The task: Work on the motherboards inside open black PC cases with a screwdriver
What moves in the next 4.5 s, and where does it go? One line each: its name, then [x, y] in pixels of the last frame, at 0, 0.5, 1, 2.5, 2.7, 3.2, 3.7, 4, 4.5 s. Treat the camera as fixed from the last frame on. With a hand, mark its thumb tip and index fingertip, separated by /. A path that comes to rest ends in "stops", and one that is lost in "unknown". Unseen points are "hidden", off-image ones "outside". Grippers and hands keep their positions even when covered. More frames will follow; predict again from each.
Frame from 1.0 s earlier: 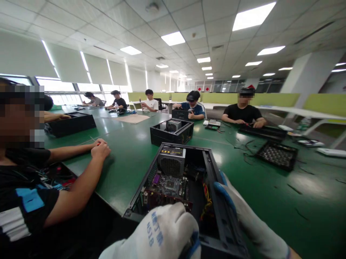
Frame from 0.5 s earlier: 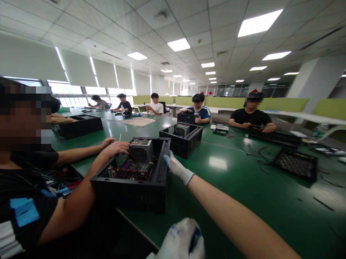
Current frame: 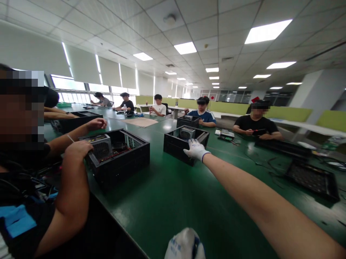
black PC case with green RAM: [186, 144] [187, 146] [199, 166] outside outside outside outside outside outside
round dark CPU cooler with yellow logo: hidden hidden hidden [248, 230] [248, 230] [236, 224] [255, 231] [270, 218] [268, 209]
right hand: [184, 149]/[186, 143] [190, 149]/[192, 145] [208, 175]/[211, 170] unknown

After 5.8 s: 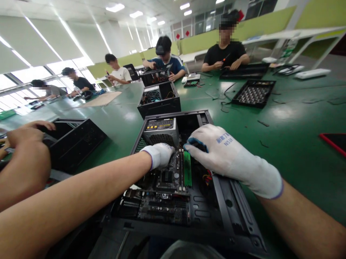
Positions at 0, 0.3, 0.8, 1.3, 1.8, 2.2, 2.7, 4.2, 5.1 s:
black PC case with green RAM: [181, 176] [181, 176] [182, 177] [182, 177] [182, 177] [182, 177] [182, 177] [181, 176] [170, 169]
left hand: [167, 164]/[173, 155] [168, 162]/[172, 155] [168, 161]/[171, 156] [167, 162]/[171, 156] [166, 163]/[171, 156] [167, 163]/[171, 156] [167, 165]/[170, 156] [173, 168]/[174, 153] [155, 194]/[146, 198]
right hand: [186, 146]/[190, 144] [185, 147]/[190, 145] [186, 146]/[190, 145] [186, 147]/[190, 145] [186, 147]/[190, 144] [186, 147]/[190, 144] [187, 146]/[190, 143] [187, 145]/[190, 145] [201, 153]/[194, 133]

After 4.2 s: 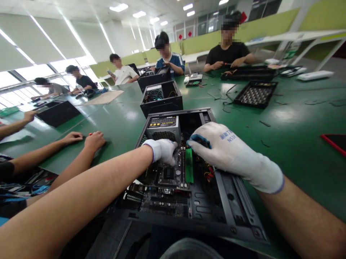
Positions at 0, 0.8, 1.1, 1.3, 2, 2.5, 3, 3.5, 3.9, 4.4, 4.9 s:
black PC case with green RAM: [183, 173] [178, 163] [139, 156] [118, 151] [73, 141] stops
black PC case with green motherboard: [161, 99] [161, 99] [161, 99] [161, 99] [159, 103] [158, 113] [152, 144] [158, 177] [160, 183] stops
CPU cooler with light blue fan: hidden hidden hidden hidden hidden [154, 109] [154, 109] [154, 109] [174, 157] [180, 152] [191, 141]
left hand: [175, 165]/[176, 150] [160, 185]/[151, 189] [85, 179]/[101, 182] [80, 154]/[101, 160] [140, 178]/[143, 182] [140, 177]/[142, 181] [127, 178]/[130, 183] [154, 212]/[147, 218] [155, 210]/[146, 219] stops
right hand: [190, 142]/[193, 142] [204, 148]/[197, 130] unknown

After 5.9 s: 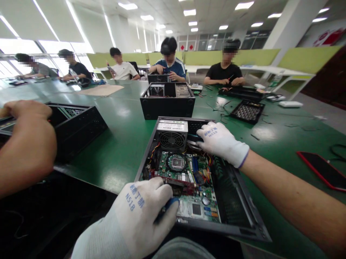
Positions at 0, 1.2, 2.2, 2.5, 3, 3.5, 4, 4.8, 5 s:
black PC case with green motherboard: [190, 173] [260, 158] [256, 152] [253, 152] [250, 151] [249, 152] [247, 153] stops
CPU cooler with light blue fan: [196, 141] [204, 141] stops
left hand: [172, 198]/[165, 208] [174, 166]/[183, 157] [177, 163]/[178, 159] [178, 164]/[180, 159] [180, 163]/[181, 159] [180, 162]/[182, 158] [179, 164]/[180, 158] [179, 167]/[181, 158] [178, 168]/[181, 157]
right hand: [197, 141]/[201, 137] [198, 143]/[201, 142] stops

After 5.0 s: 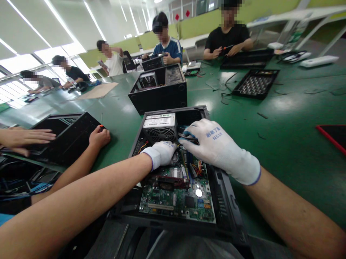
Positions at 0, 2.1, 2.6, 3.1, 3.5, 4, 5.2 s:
black PC case with green motherboard: [177, 173] [104, 143] [64, 141] stops
large black PC case with blue motherboard: [159, 89] [159, 89] [157, 89] [161, 90] [160, 99] [169, 121] [178, 170]
left hand: [173, 162]/[175, 151] [146, 171]/[145, 161] [149, 178]/[151, 174] [149, 176]/[149, 171] [148, 175]/[149, 171] [140, 171]/[142, 174] [161, 230]/[148, 233]
right hand: [181, 140]/[188, 137] [109, 133]/[122, 122] [151, 106]/[151, 98] [162, 94]/[163, 88] [159, 105]/[161, 98] [175, 138]/[178, 137] [192, 217]/[198, 204]

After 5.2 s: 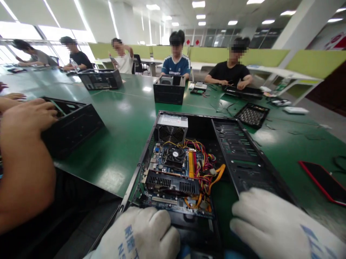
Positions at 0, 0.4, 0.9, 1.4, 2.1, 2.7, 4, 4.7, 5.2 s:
large black PC case with blue motherboard: [197, 180] [194, 189] [189, 186] [195, 190] [205, 191] [220, 194] [235, 183] [236, 182] [240, 183]
square black CPU cooler: [175, 156] [174, 157] [187, 149] [194, 138] stops
left hand: [184, 242]/[164, 245] [185, 247]/[165, 248] [180, 245]/[166, 241] [177, 241]/[165, 242] [175, 240]/[168, 239] [190, 161]/[187, 154] [182, 165]/[180, 158] stops
right hand: [221, 229]/[222, 217] [179, 167]/[183, 151] [189, 158]/[192, 145] [193, 143]/[197, 136] [206, 137]/[209, 132] [234, 144]/[226, 141] [229, 151]/[221, 146] stops

